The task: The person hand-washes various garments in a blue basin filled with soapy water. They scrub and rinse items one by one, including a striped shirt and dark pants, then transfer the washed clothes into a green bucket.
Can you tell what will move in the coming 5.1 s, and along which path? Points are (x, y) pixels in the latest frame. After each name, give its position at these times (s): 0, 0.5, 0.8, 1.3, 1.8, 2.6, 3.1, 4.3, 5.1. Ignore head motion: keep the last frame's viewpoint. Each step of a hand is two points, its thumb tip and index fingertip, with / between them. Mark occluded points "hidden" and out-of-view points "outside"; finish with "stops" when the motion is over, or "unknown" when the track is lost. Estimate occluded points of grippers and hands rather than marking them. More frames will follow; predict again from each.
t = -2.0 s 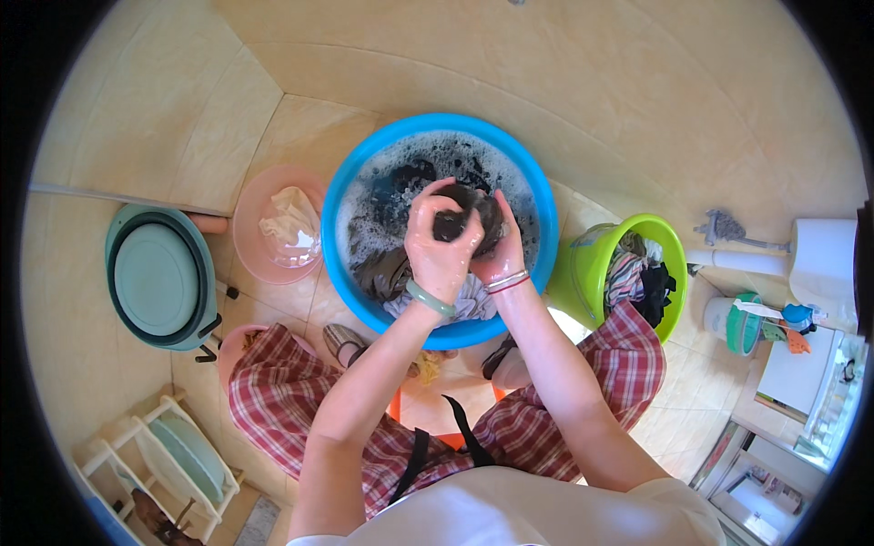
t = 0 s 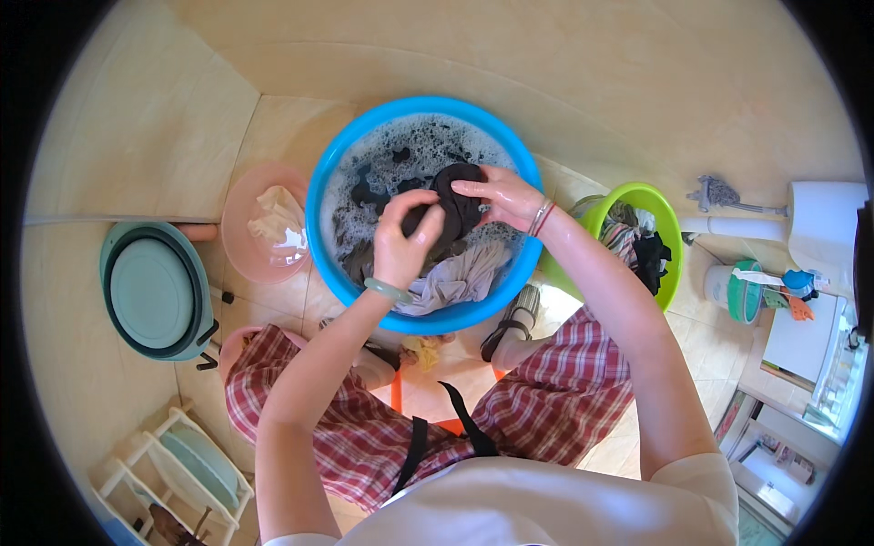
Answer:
dark brown garment: (451, 207) (511, 192) (608, 173) (634, 232) (616, 228) stops
small black garment: hidden hidden hidden hidden hidden (446, 192) (408, 200) (404, 191) (395, 185)
left hand: (436, 214)/(433, 205) (400, 170)/(439, 187) (526, 151)/(549, 162) (622, 252)/(596, 217) (482, 250)/(483, 224) (409, 190)/(422, 194) (396, 173)/(430, 170) (389, 201)/(378, 198) (376, 169)/(406, 156)
right hand: (456, 180)/(449, 182) (546, 167)/(542, 129) (638, 151)/(648, 127) (656, 216)/(677, 209) (565, 207)/(563, 188) (457, 191)/(453, 174) (389, 268)/(374, 248) (432, 199)/(439, 180) (351, 245)/(359, 232)

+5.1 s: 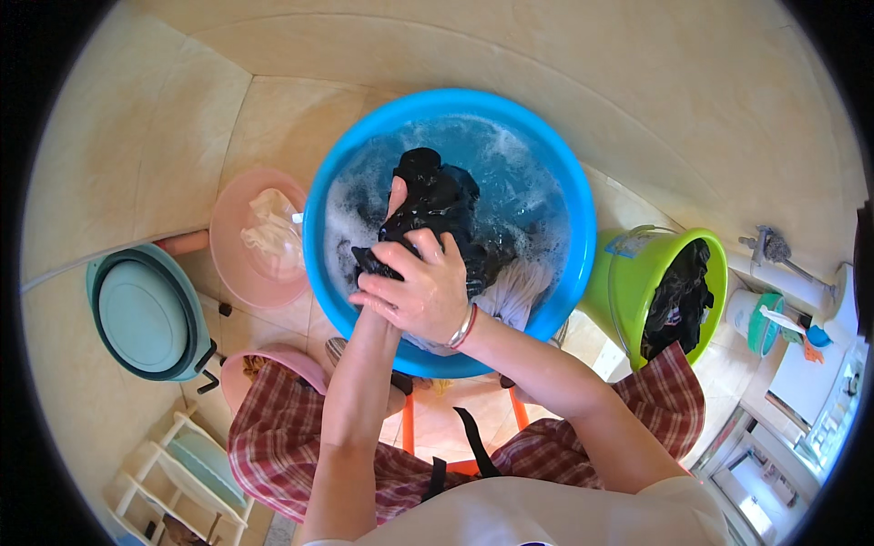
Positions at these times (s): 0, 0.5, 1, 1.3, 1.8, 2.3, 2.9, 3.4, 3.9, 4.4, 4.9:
small black garment: (426, 216) (442, 249) (481, 209) (518, 170) (468, 180) (472, 187) (446, 203) (457, 170) (429, 184) (434, 190) (459, 176)
left hand: (399, 185)/(440, 171) (399, 227)/(416, 227) (396, 241)/(391, 212) (462, 225)/(441, 186) (451, 187)/(420, 171) (451, 146)/(427, 140) (425, 159)/(456, 160) (409, 157)/(406, 151) (395, 149)/(430, 147) (405, 158)/(435, 158) (405, 157)/(409, 151)
right hand: (368, 301)/(378, 286) (478, 222)/(482, 230) (584, 172)/(556, 170) (615, 135)/(585, 122) (494, 183)/(527, 184) (476, 193)/(497, 174) (404, 222)/(417, 212) (491, 160)/(508, 149) (432, 203)/(438, 183) (369, 233)/(385, 218) (491, 147)/(498, 150)

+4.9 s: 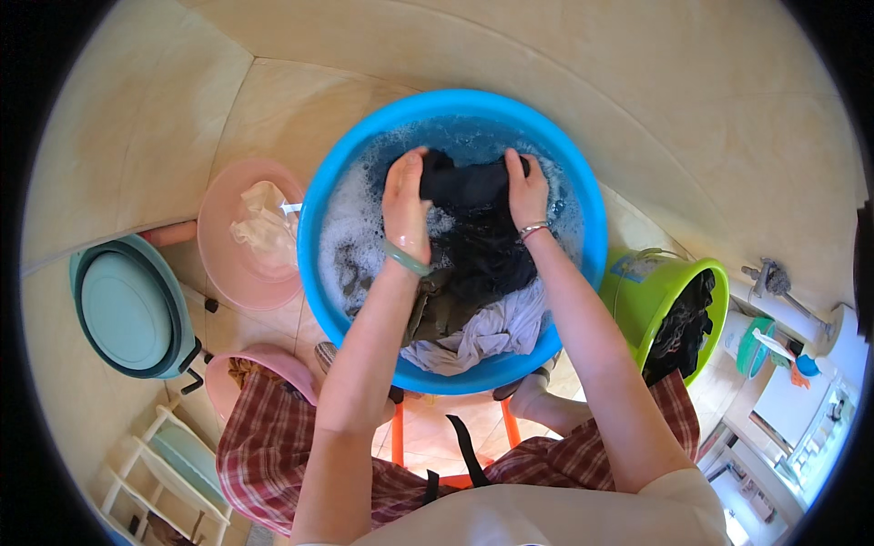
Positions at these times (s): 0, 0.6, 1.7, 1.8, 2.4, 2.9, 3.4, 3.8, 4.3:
small black garment: (467, 184) (463, 185) (484, 310) (489, 314) (498, 316) (538, 398) (505, 376) (498, 327) (538, 307)
left hand: (412, 161)/(416, 153) (423, 171)/(434, 174) (468, 234)/(474, 222) (467, 233)/(460, 217) (490, 278)/(468, 264) (539, 379)/(558, 391) (527, 410)/(535, 406) (516, 373)/(526, 375) (492, 270)/(486, 253)
right hand: (504, 155)/(509, 159) (482, 185)/(500, 175) (487, 272)/(480, 240) (480, 280)/(478, 252) (542, 265)/(523, 244) (499, 270)/(478, 291) (434, 342)/(469, 358) (462, 270)/(463, 296) (579, 261)/(562, 238)

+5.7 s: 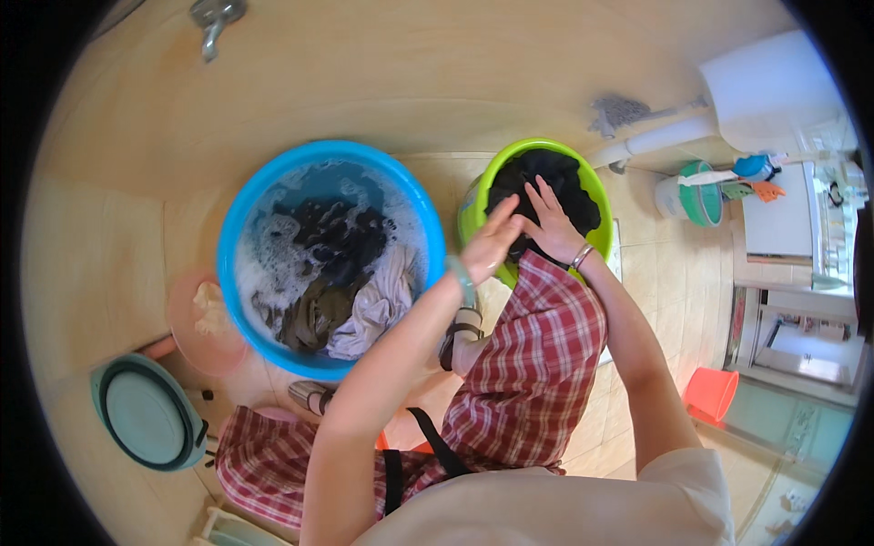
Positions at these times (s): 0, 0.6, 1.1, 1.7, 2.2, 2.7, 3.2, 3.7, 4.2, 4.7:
large black garment: (340, 238) (339, 234) (314, 239) (300, 240) (324, 235) (296, 242) (291, 232) (312, 233) (296, 234) (284, 229)
left hand: (522, 219)/(515, 198) (332, 266)/(327, 254) (290, 240)/(313, 230) (285, 231)/(298, 218) (276, 248)/(290, 241) (284, 226)/(310, 220) (275, 223)/(289, 213) (282, 242)/(294, 234) (286, 234)/(307, 227) (267, 228)/(282, 219)
right hand: (521, 219)/(532, 184) (352, 269)/(347, 231) (316, 242)/(326, 217) (258, 302)/(266, 290) (346, 210)/(357, 203) (303, 278)/(299, 265) (255, 299)/(263, 289) (336, 207)/(348, 205) (304, 258)/(307, 245) (253, 299)/(259, 289)

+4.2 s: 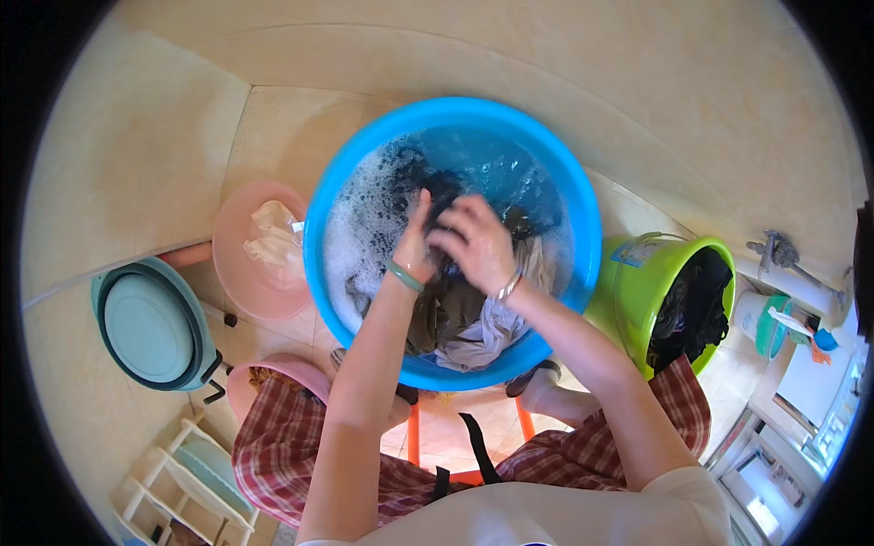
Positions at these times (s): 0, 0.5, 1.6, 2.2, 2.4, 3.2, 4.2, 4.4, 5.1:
large black garment: (437, 202) (445, 204) (433, 193) (437, 209) (426, 226) (495, 224) (452, 224) (447, 216) (471, 220)
left hand: (420, 192)/(445, 193) (411, 184)/(437, 182) (406, 189)/(414, 185) (414, 195)/(441, 195) (406, 214)/(428, 207) (368, 202)/(377, 183) (442, 246)/(428, 180) (399, 236)/(401, 213) (422, 224)/(417, 218)
right hand: (439, 239)/(448, 224) (370, 288)/(390, 282) (449, 216)/(449, 191) (396, 262)/(409, 257) (423, 231)/(430, 230) (584, 214)/(569, 172) (473, 220)/(464, 176) (500, 211)/(490, 169) (530, 207)/(517, 193)

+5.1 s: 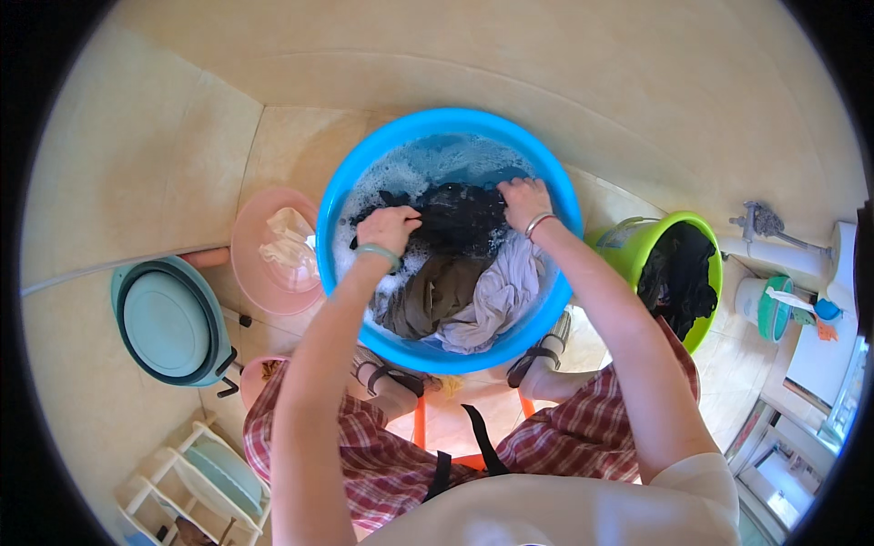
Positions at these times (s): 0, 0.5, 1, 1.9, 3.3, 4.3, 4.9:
large black garment: (457, 218) (456, 199) (472, 202) (479, 247) (470, 219) (461, 274) (448, 286)
left hand: (413, 223)/(409, 219) (384, 177)/(377, 172) (470, 161)/(472, 151) (441, 255)/(472, 250) (521, 294)/(496, 279) (421, 243)/(484, 225) (408, 259)/(451, 244)
right hand: (510, 204)/(498, 193) (534, 143)/(532, 120) (472, 196)/(479, 131) (499, 198)/(502, 170) (448, 230)/(458, 221) (505, 182)/(467, 196) (480, 266)/(471, 251)

